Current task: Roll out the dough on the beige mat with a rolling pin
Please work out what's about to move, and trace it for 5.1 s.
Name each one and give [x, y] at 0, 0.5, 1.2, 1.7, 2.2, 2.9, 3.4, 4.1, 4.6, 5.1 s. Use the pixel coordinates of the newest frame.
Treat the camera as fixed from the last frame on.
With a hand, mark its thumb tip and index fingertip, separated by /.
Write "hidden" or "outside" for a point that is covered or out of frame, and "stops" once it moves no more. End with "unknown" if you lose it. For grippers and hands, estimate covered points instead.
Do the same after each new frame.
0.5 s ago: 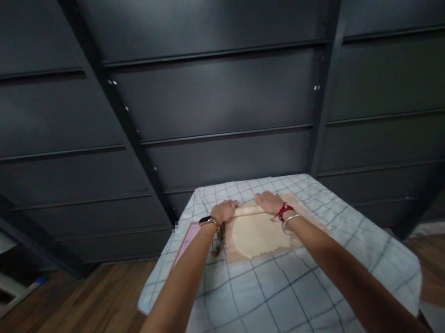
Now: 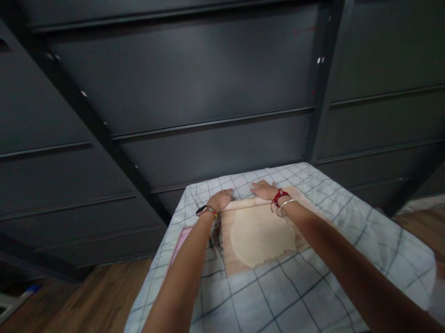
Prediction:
wooden rolling pin: [245, 203] [249, 214] [249, 209] [247, 203] [247, 209] [249, 210] [247, 213] [245, 211] [243, 214] [242, 222]
left hand: [232, 196]/[235, 194] [231, 211]/[233, 209] [235, 202]/[234, 209] [235, 195]/[233, 197] [236, 204]/[235, 209] [233, 205]/[232, 209] [235, 205]/[234, 210] [233, 206]/[235, 203] [231, 211]/[234, 203] unknown

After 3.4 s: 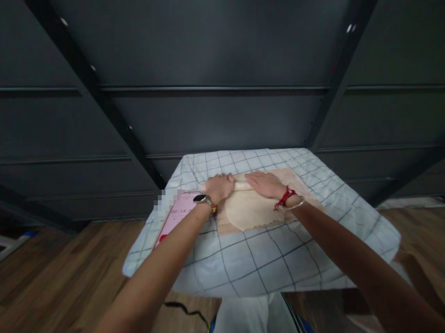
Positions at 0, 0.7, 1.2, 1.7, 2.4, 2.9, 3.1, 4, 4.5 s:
wooden rolling pin: [242, 186] [241, 184] [238, 186] [237, 193] [237, 186] [237, 195] [236, 201] [241, 201] [243, 223]
right hand: [248, 181]/[244, 181] [247, 181]/[241, 179] [245, 182]/[239, 179] [245, 185]/[242, 177] [245, 188]/[237, 183] [246, 192]/[236, 185] [247, 192]/[236, 187] [249, 195]/[239, 184] [255, 218]/[244, 207]

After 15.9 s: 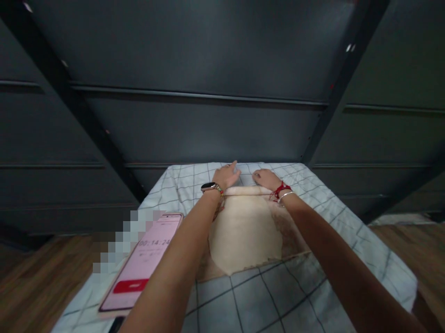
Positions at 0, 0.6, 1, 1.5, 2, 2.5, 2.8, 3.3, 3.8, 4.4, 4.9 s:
wooden rolling pin: [245, 191] [254, 213] [252, 204] [252, 190] [253, 197] [255, 218] [256, 229] [264, 219] [277, 215] [261, 217] [282, 214]
left hand: [238, 171]/[236, 162] [242, 214]/[238, 199] [245, 196]/[240, 188] [245, 175]/[241, 176] [242, 191]/[240, 193] [247, 244]/[243, 215] [245, 229]/[241, 207] [261, 198]/[263, 187] [277, 190]/[276, 178] [261, 196]/[262, 185] unknown

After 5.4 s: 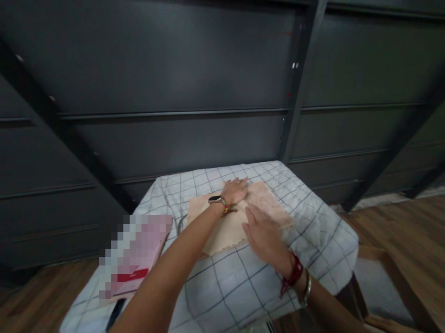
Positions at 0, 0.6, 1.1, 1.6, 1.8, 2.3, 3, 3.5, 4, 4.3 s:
wooden rolling pin: [246, 208] [245, 206] [254, 203] [237, 212] [243, 207] [257, 203] [237, 211] [258, 212] [259, 206] [244, 209]
left hand: [247, 189]/[250, 181] [248, 186]/[250, 178] [258, 177]/[258, 172] [232, 193]/[235, 190] [242, 189]/[246, 184] [260, 180]/[259, 174] [231, 194]/[233, 189] [259, 186]/[259, 180] unknown
right hand: [248, 222]/[247, 208] [246, 223]/[247, 207] [260, 211]/[260, 202] [230, 240]/[232, 223] [245, 227]/[243, 213] [267, 210]/[264, 207] [240, 238]/[236, 224] [260, 224]/[260, 209] [268, 219]/[264, 206] [258, 219]/[250, 207]

